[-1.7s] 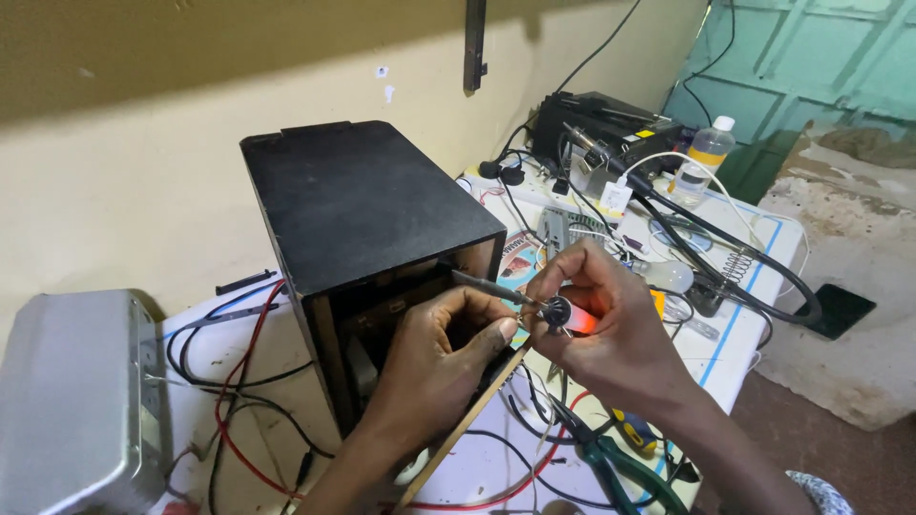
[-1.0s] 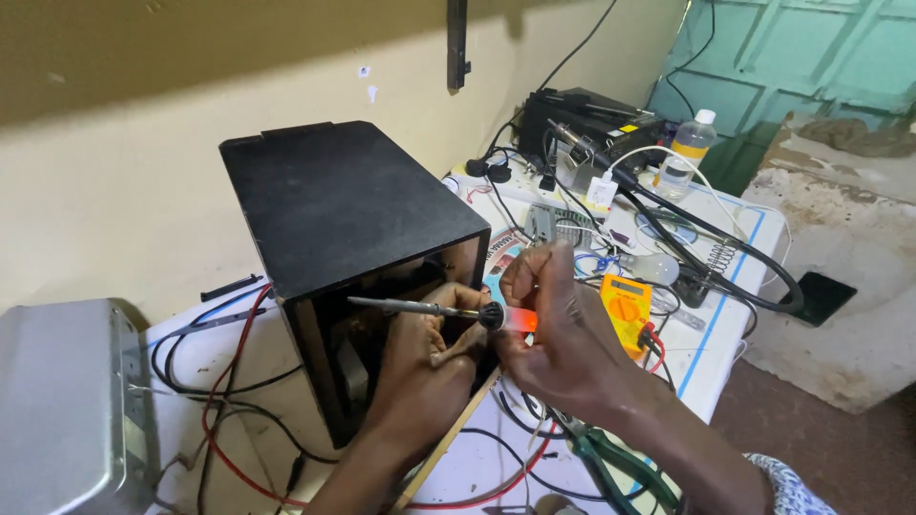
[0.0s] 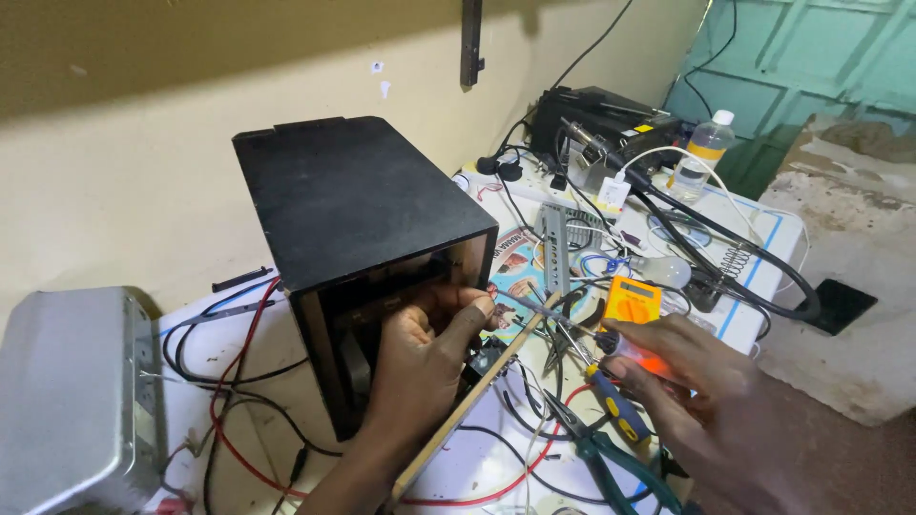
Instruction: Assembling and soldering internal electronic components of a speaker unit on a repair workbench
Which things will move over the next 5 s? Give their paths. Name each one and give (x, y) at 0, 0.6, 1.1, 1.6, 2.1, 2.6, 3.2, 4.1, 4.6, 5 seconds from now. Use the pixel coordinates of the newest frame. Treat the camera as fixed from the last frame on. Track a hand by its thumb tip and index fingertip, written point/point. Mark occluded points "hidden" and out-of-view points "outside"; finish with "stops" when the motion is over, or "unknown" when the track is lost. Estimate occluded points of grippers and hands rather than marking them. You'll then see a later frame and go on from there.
soldering iron with glowing red handle: (604, 339) (603, 340) (602, 340) (606, 338) (561, 273) (549, 287) (632, 263) (583, 267) (598, 252) (589, 266)
left hand: (486, 296)/(487, 307) (491, 300)/(493, 308) (490, 298)/(491, 309) (492, 298)/(491, 311) (507, 312)/(506, 319) (507, 321)/(507, 327) (506, 309)/(507, 324) (517, 322)/(507, 330) (509, 311)/(507, 322) (503, 311)/(507, 317)
right hand: (619, 367)/(613, 331) (611, 364)/(606, 327) (612, 364)/(605, 323) (616, 360)/(610, 319) (512, 303)/(531, 294) (527, 307)/(527, 307) (553, 298)/(561, 278) (516, 318)/(581, 324) (549, 276)/(579, 297) (515, 309)/(526, 294)

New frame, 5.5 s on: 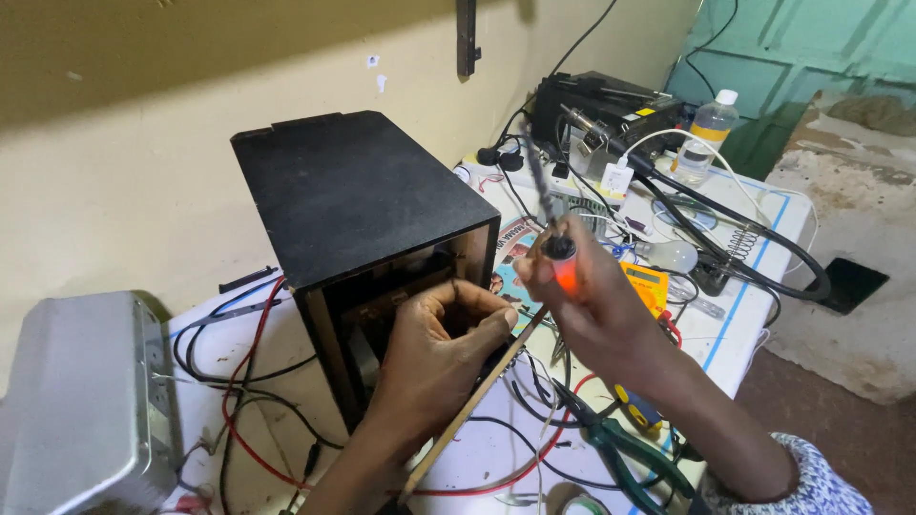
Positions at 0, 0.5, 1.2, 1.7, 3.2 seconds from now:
soldering iron with glowing red handle: (560, 246) (568, 241) (571, 240) (602, 230) (682, 341)
left hand: (514, 310)/(507, 319) (508, 304)/(507, 312) (505, 302)/(506, 310) (494, 295)/(497, 306) (489, 377)/(484, 343)
right hand: (531, 258)/(527, 260) (507, 282)/(532, 271) (504, 282)/(531, 260) (539, 251)/(560, 225) (689, 362)/(681, 374)

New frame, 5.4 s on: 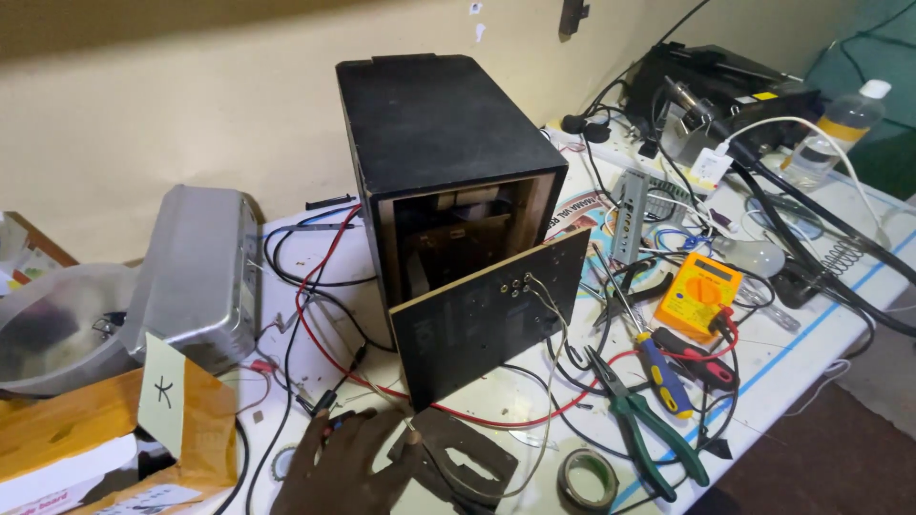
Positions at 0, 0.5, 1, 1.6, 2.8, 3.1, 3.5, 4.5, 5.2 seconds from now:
soldering iron with glowing red handle: hidden hidden (687, 501) (736, 376) (653, 218) (655, 226) (656, 200) (709, 262) (699, 266)
short piece of solder wire: hidden hidden hidden (609, 378) (579, 243) (582, 245) (566, 230) (577, 239) (573, 243)
left hand: (395, 462)/(412, 435) (355, 410)/(358, 396) (325, 388)/(299, 399) (598, 377)/(599, 362) (558, 239)/(545, 248) (566, 236)/(548, 246) (560, 229)/(533, 240) (557, 241)/(540, 246) (558, 240)/(537, 248)

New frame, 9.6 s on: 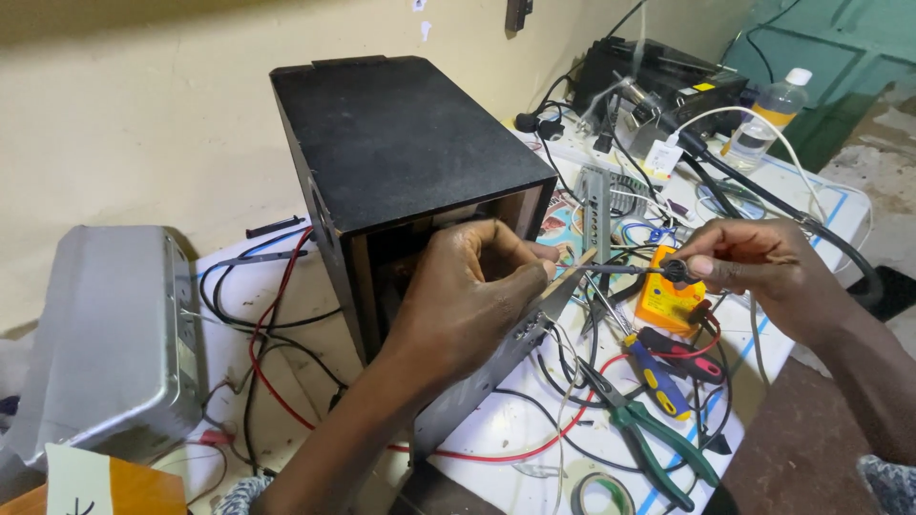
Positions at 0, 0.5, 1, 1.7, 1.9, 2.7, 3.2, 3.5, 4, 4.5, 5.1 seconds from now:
soldering iron with glowing red handle: (673, 269) (710, 263) (637, 231) (660, 248) (663, 250) (635, 259) (695, 254) (651, 228) (623, 228) stops
black speaker back panel: (505, 353) (505, 353) (514, 346) (525, 359) (571, 338) (540, 284) (547, 248) stops
left hand: (541, 276)/(537, 283) (533, 246)/(518, 259) (544, 236)/(532, 252) (431, 345)/(423, 332) (546, 304)/(566, 264) (509, 302)/(517, 314) (509, 301)/(504, 314) (514, 300)/(504, 312) (517, 301)/(506, 314) (516, 300)/(502, 312) (502, 292)/(499, 303)
right hand: (692, 267)/(683, 268) (730, 259)/(715, 260) (606, 248)/(580, 236) (605, 274)/(607, 279) (608, 278)/(617, 281) (611, 281)/(603, 279) (707, 277)/(701, 239) (665, 232)/(650, 215) (638, 238)/(627, 221) stops

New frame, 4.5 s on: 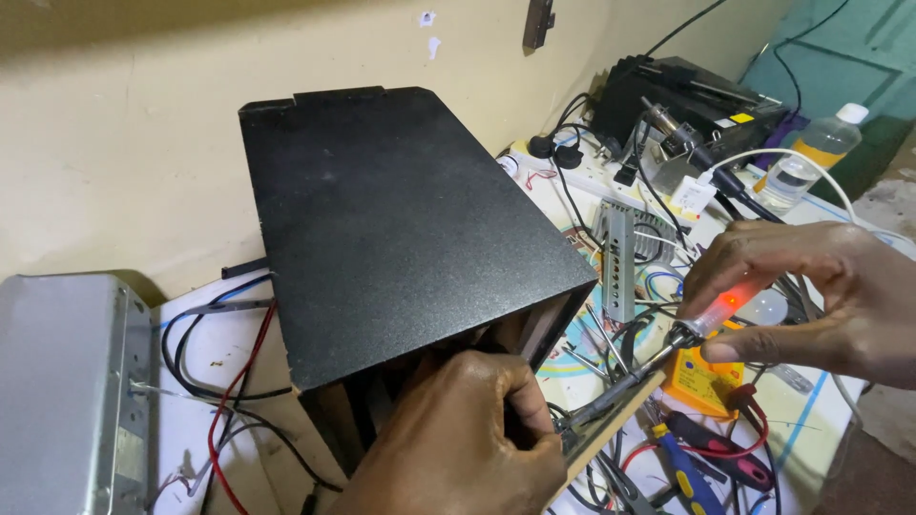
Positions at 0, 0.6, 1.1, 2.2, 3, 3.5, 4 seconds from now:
soldering iron with glowing red handle: (681, 335) (684, 334) (684, 331) (694, 329) (695, 320) (690, 325) (711, 317)
left hand: (549, 442)/(532, 462) (533, 438)/(530, 459) (542, 439)/(531, 466) (554, 455)/(556, 471) (547, 447)/(543, 458) stops
right hand: (708, 352)/(685, 322) (712, 355)/(687, 322) (706, 352)/(684, 320) (709, 355)/(699, 323) (714, 343)/(701, 313) (710, 348)/(697, 317) (723, 344)/(713, 310)

